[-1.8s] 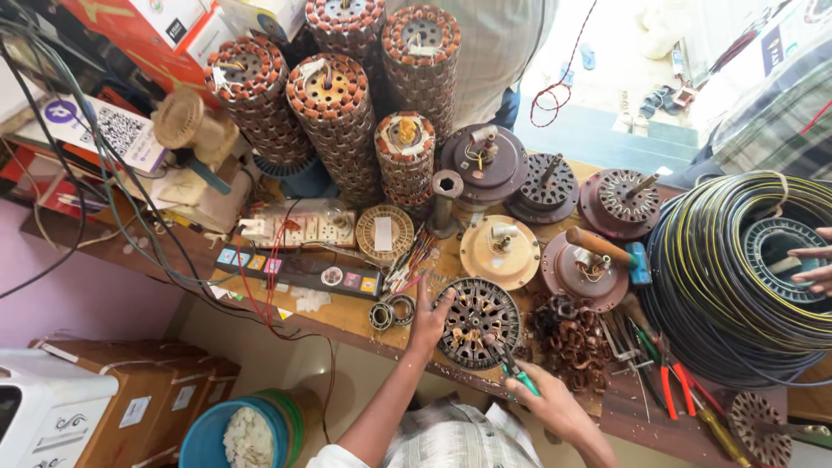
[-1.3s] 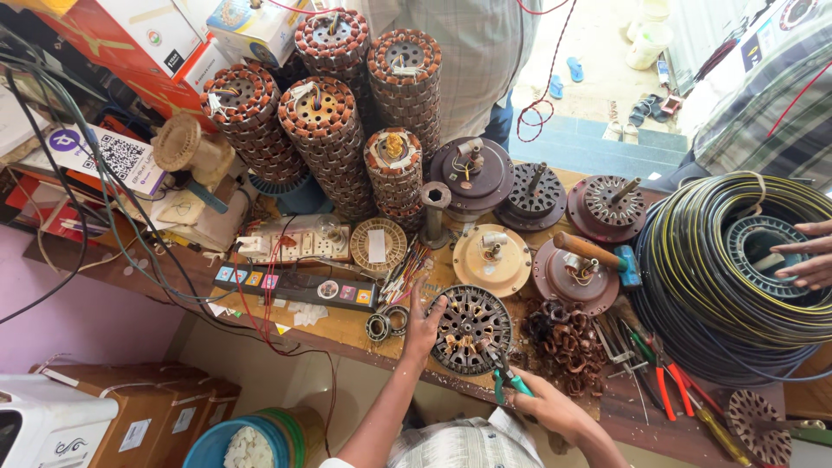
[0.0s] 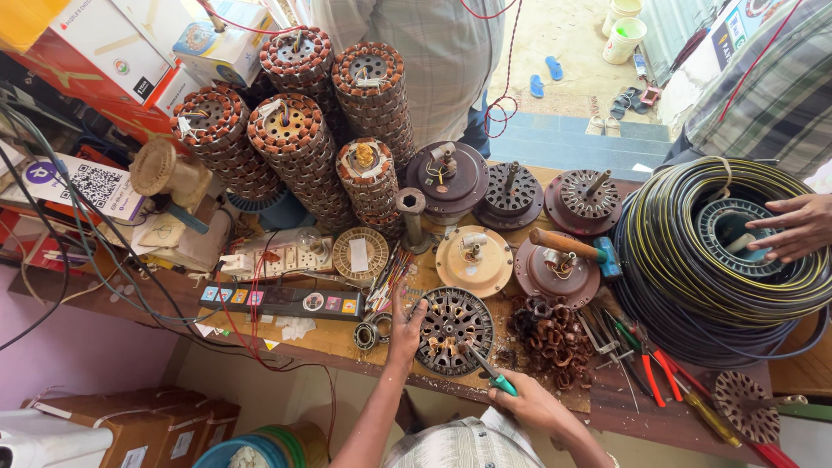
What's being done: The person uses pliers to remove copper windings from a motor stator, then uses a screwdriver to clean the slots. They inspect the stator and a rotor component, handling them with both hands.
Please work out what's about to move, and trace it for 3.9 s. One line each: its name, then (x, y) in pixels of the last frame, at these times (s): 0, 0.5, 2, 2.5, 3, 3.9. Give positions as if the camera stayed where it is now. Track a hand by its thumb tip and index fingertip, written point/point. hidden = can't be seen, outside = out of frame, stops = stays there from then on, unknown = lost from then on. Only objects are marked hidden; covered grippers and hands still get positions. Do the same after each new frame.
green-handled pliers: (493, 374) (499, 381) (549, 391) (512, 404) (503, 382) (601, 371)
right hand: (492, 394)/(494, 387) (513, 414)/(493, 366) (546, 407)/(536, 372) (528, 436)/(506, 381) (496, 405)/(511, 410) (582, 367)/(595, 365)

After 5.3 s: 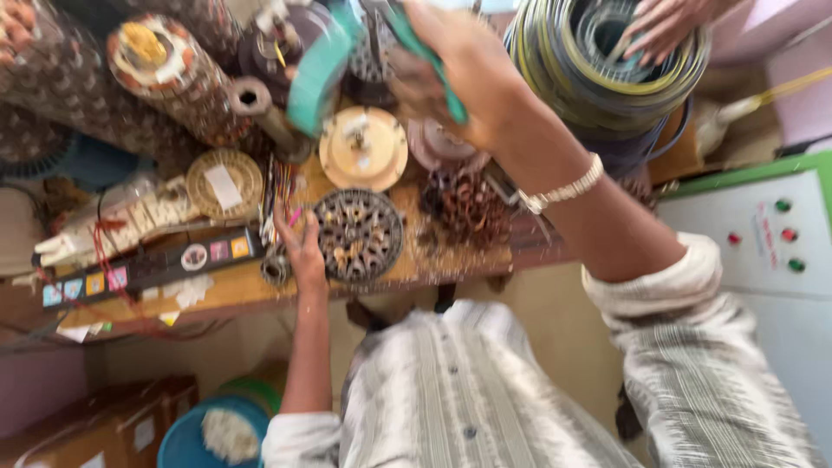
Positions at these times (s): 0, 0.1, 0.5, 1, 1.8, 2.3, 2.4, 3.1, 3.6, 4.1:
green-handled pliers: (370, 32) (343, 63) (469, 212) (568, 156) (543, 180) stops
slotted motor stator with shaft: (355, 235) (357, 235) (355, 237) (353, 238) (346, 239) (368, 227) (374, 218) (360, 228) (356, 226) (360, 220)
left hand: (310, 210)/(276, 194) (308, 213)/(273, 196) (308, 217)/(276, 200) (300, 221)/(271, 210) (357, 272)/(362, 270) (339, 295)/(340, 291) (332, 298)/(335, 292) (380, 259)/(343, 230) (366, 258)/(328, 222) (367, 249)/(327, 214)
right hand: outside/(409, 43) (394, 55)/(419, 99) (490, 201)/(491, 218) (593, 141)/(583, 151) (364, 277)/(313, 223) (387, 271)/(336, 215) (380, 261)/(345, 190) (377, 252)/(381, 209) (379, 227)/(377, 223) (381, 227)/(373, 218)

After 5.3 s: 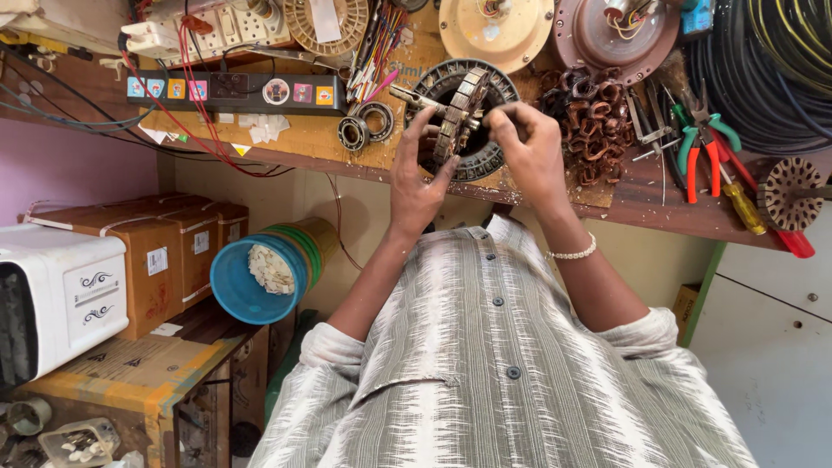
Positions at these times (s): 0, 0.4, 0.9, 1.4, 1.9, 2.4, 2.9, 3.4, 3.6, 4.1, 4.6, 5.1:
left hand: (460, 161)/(431, 107) (454, 163)/(442, 106) (461, 151)/(427, 95) (451, 141)/(441, 115) (450, 130)/(440, 112) (441, 132)/(392, 91) (450, 154)/(436, 106) (447, 157)/(435, 109) (453, 155)/(440, 107) (445, 141)/(438, 107) (446, 125)/(440, 90) (453, 141)/(433, 107)
right hand: (495, 112)/(486, 118) (468, 112)/(465, 113) (491, 122)/(486, 128) (486, 125)/(480, 116) (455, 123)/(465, 107) (468, 114)/(474, 111) (470, 114)/(468, 103) (460, 119)/(469, 105) (463, 116)/(469, 100) (664, 230)/(670, 234) (614, 268)/(613, 276) (542, 146)/(545, 142)

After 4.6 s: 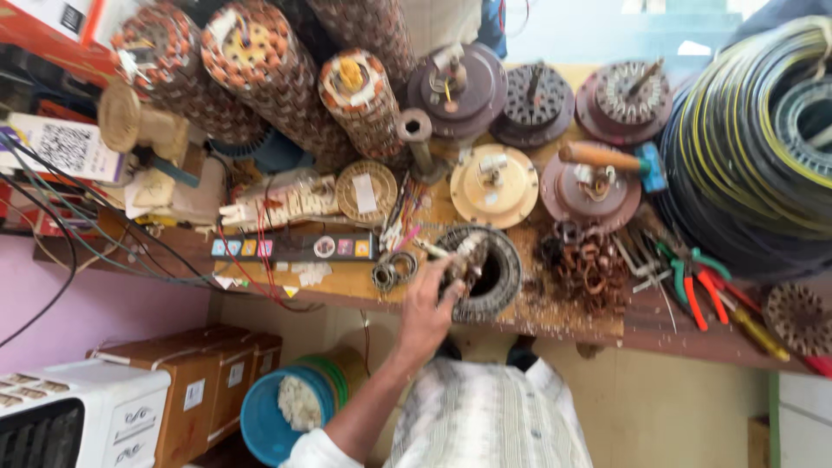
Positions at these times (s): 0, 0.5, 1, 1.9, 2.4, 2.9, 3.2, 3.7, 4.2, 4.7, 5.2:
left hand: (460, 279)/(453, 253) (467, 292)/(448, 266) (466, 286)/(453, 267) (464, 291)/(428, 240) (473, 297)/(426, 245) (474, 294)/(421, 237) (474, 293)/(433, 237) (470, 297)/(418, 234) (464, 298)/(430, 242) (472, 303)/(451, 275) (467, 304)/(456, 266)
right hand: (648, 404)/(650, 414) (544, 293)/(547, 290) (490, 264)/(501, 261) (474, 266)/(476, 256) (489, 260)/(492, 254) (482, 253)/(483, 250) (478, 252)/(479, 250) (474, 257)/(475, 255) (481, 258)/(483, 254) (509, 268)/(508, 261) (497, 277)/(487, 265)

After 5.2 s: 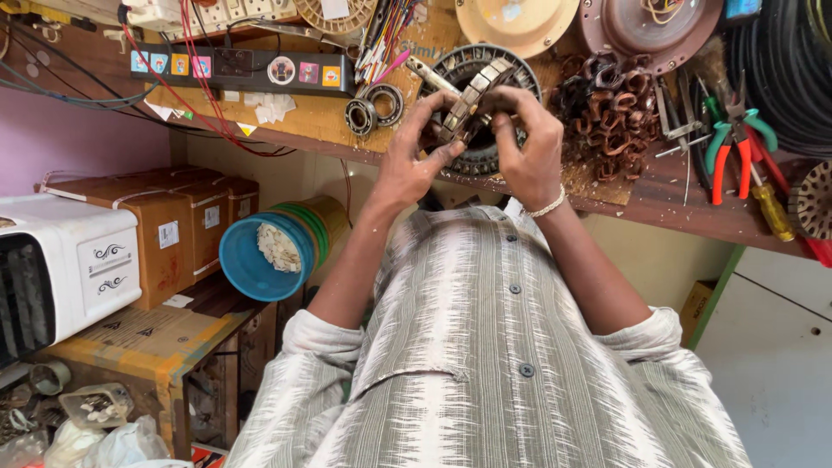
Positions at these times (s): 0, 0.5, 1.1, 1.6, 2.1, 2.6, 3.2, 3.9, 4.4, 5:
left hand: (462, 147)/(453, 97) (457, 146)/(452, 98) (453, 140)/(412, 83) (461, 140)/(412, 76) (458, 142)/(419, 71) (462, 148)/(422, 71) (464, 143)/(431, 89) (465, 155)/(406, 88) (469, 158)/(422, 90) (472, 155)/(408, 57)
right hand: (503, 114)/(494, 97) (491, 132)/(494, 90) (475, 158)/(480, 99) (490, 122)/(484, 93) (481, 121)/(489, 100) (479, 113)/(489, 101) (491, 110)/(500, 95) (485, 106)/(491, 95) (498, 111)/(501, 104) (498, 110)/(499, 103)

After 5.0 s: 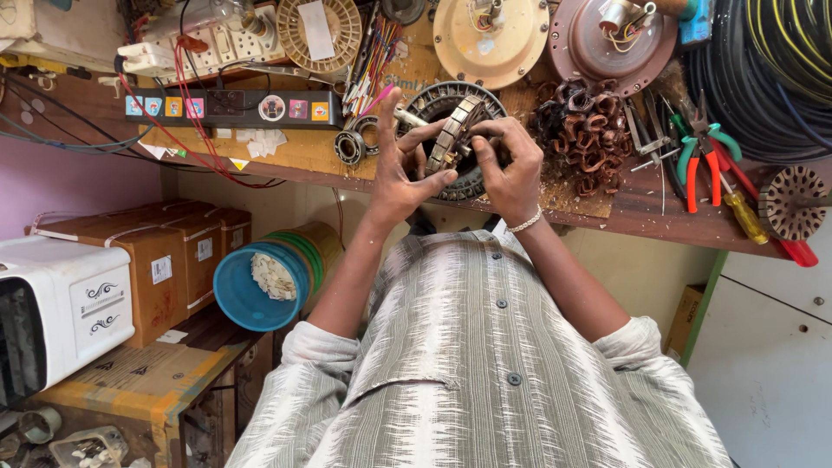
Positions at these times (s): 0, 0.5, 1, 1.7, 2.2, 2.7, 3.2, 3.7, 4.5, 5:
left hand: (455, 177)/(390, 91) (458, 185)/(416, 94) (449, 176)/(402, 120) (448, 168)/(405, 115) (452, 163)/(379, 92) (450, 160)/(380, 103) (448, 164)/(380, 104) (448, 168)/(416, 106) (445, 164)/(428, 127) (444, 168)/(431, 130)
right hand: (476, 136)/(476, 129) (469, 134)/(473, 125) (457, 157)/(467, 137) (485, 136)/(487, 130) (475, 141)/(471, 132) (466, 136)/(469, 125) (460, 143)/(464, 132) (461, 143)/(468, 135) (454, 141)/(461, 132) (483, 140)/(477, 134)

